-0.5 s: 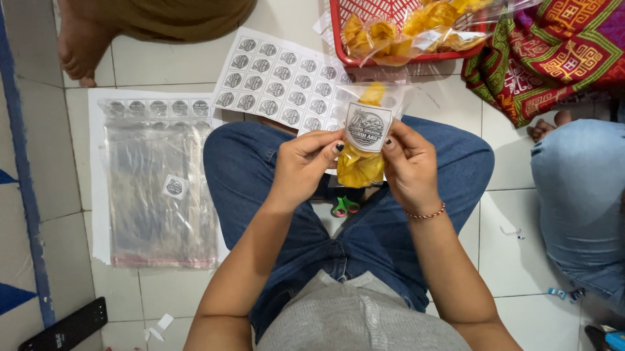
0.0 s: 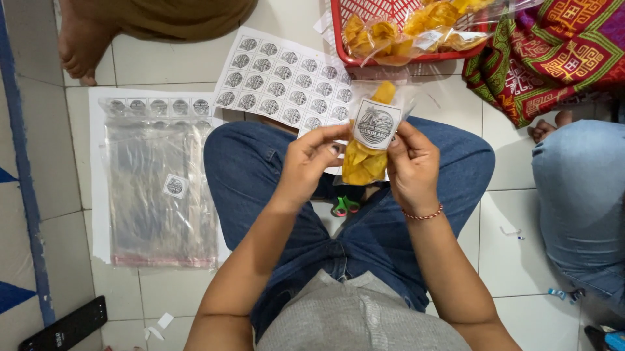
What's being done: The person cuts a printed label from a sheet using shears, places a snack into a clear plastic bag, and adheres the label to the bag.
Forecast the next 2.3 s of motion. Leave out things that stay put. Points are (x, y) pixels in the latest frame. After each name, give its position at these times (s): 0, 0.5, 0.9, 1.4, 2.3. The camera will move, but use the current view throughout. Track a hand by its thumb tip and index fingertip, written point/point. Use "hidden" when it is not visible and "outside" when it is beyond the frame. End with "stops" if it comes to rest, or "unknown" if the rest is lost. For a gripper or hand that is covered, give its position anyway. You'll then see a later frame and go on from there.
labeled clear bag of yellow chips: (371, 135) (360, 147) (360, 159) (468, 43) (429, 29)
left hand: (339, 147)/(347, 127) (350, 154)/(346, 131) (347, 165)/(351, 138) (319, 122)/(324, 107) (278, 134)/(277, 125)
right hand: (389, 139)/(390, 119) (414, 132)/(396, 102) (399, 133)/(389, 123) (530, 49)/(536, 49) (438, 25)/(440, 15)

